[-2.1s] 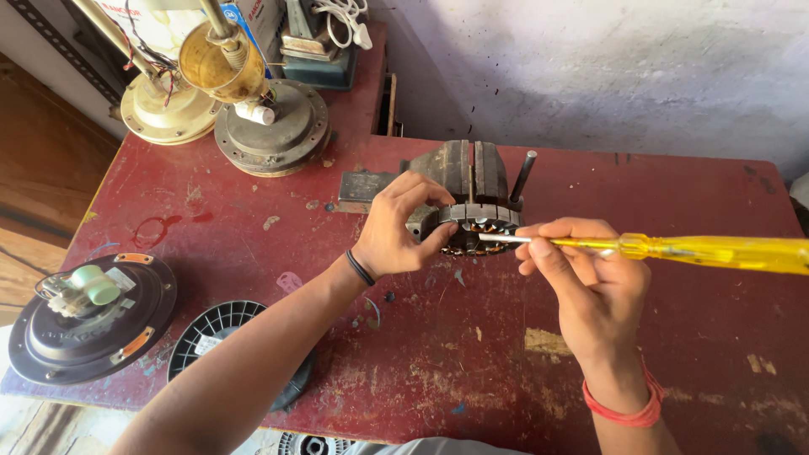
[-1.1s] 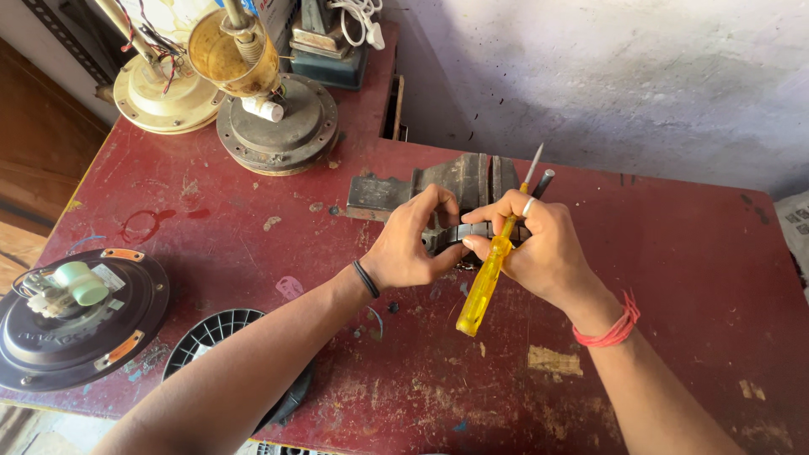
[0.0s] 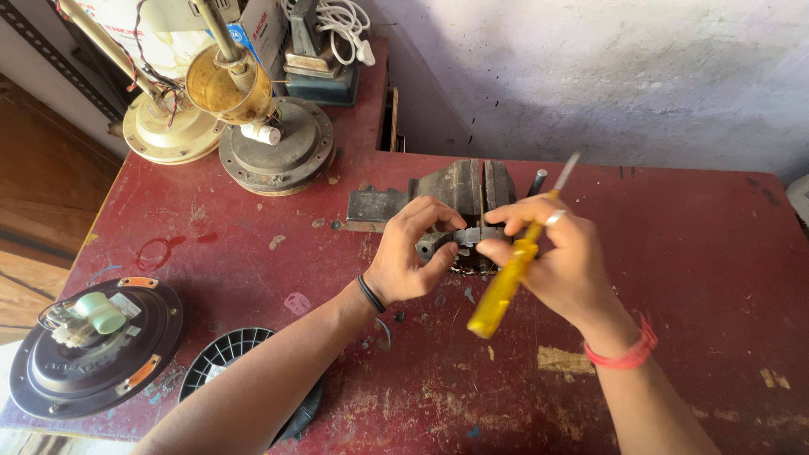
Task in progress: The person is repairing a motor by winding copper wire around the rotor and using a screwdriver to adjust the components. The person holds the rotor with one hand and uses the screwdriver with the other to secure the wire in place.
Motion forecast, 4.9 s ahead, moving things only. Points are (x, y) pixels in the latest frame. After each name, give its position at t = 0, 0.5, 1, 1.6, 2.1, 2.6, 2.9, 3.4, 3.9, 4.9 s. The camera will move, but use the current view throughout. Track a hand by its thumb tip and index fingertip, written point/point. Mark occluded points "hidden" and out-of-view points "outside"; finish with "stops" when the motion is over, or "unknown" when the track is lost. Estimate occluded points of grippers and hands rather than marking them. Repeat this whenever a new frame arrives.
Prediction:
yellow-handled screwdriver: (522, 253) (543, 292) (498, 257) (500, 257) (497, 255) (551, 252) (611, 282) (620, 322) (674, 299) (578, 222)
left hand: (453, 251)/(459, 225) (454, 247)/(458, 224) (441, 246)/(445, 217) (452, 251)/(449, 222) (455, 249)/(452, 221) (465, 261)/(472, 225) (463, 259)/(470, 227) (466, 260)/(471, 224) (473, 258)/(477, 209) (470, 255)/(476, 206)
right hand: (485, 247)/(496, 223) (492, 272)/(506, 242) (465, 255)/(469, 228) (465, 254)/(506, 247) (462, 252)/(502, 246) (513, 224)/(509, 216) (579, 238)/(560, 216) (572, 269)/(567, 239) (577, 280)/(562, 271) (500, 238)/(509, 233)

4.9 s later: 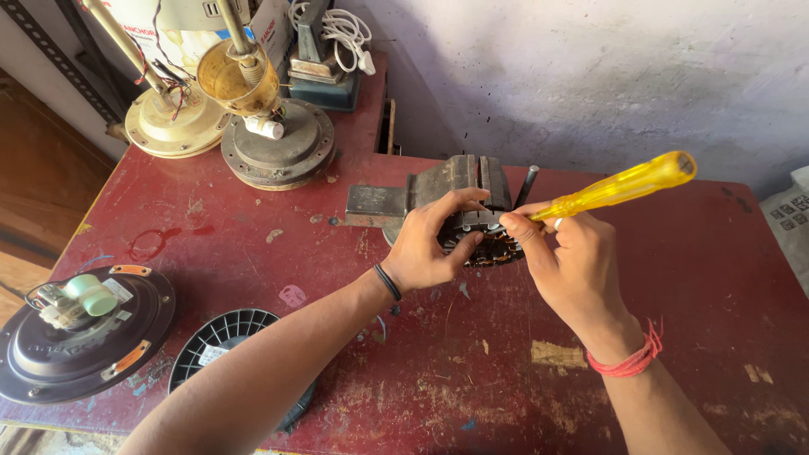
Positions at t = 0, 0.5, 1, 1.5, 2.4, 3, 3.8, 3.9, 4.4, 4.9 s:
yellow-handled screwdriver: (582, 201) (560, 352) (473, 401) (617, 263) (599, 235) (591, 127) (547, 137) (549, 137) (637, 206) (602, 218)
left hand: (477, 239)/(484, 191) (483, 245)/(486, 196) (478, 236)/(478, 192) (477, 236)/(481, 193) (476, 236)/(481, 193) (485, 242)/(477, 187) (485, 241)/(471, 200) (484, 241)/(470, 200) (483, 237)/(485, 209) (477, 236)/(487, 210)
right hand: (509, 217)/(516, 215) (506, 292)/(502, 272) (446, 398)/(420, 339) (544, 248)/(515, 247) (516, 223)/(514, 235) (526, 156)/(518, 177) (493, 176)/(502, 204) (496, 175)/(499, 202) (560, 206)/(535, 221) (519, 212)/(517, 225)

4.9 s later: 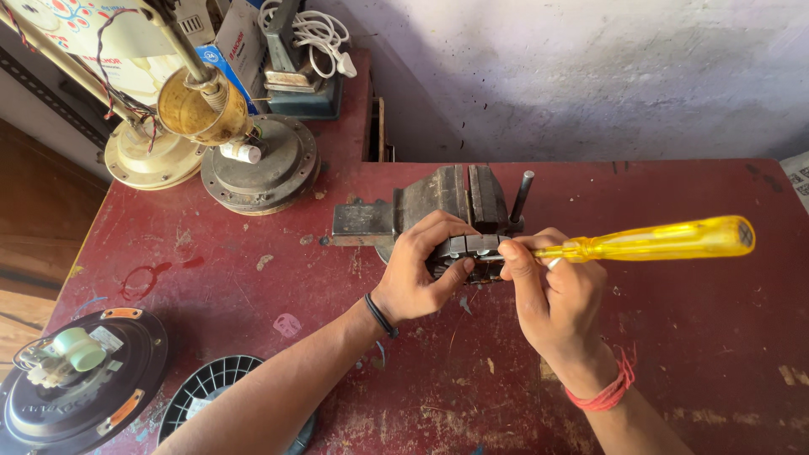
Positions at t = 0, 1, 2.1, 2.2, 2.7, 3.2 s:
yellow-handled screwdriver: (604, 248) (622, 255) (617, 255) (615, 249) (546, 215) (519, 219)
right hand: (508, 244)/(509, 256) (527, 250)/(513, 260) (525, 252)/(511, 263) (525, 252)/(509, 261) (487, 242)/(498, 249) (477, 242)/(492, 252)

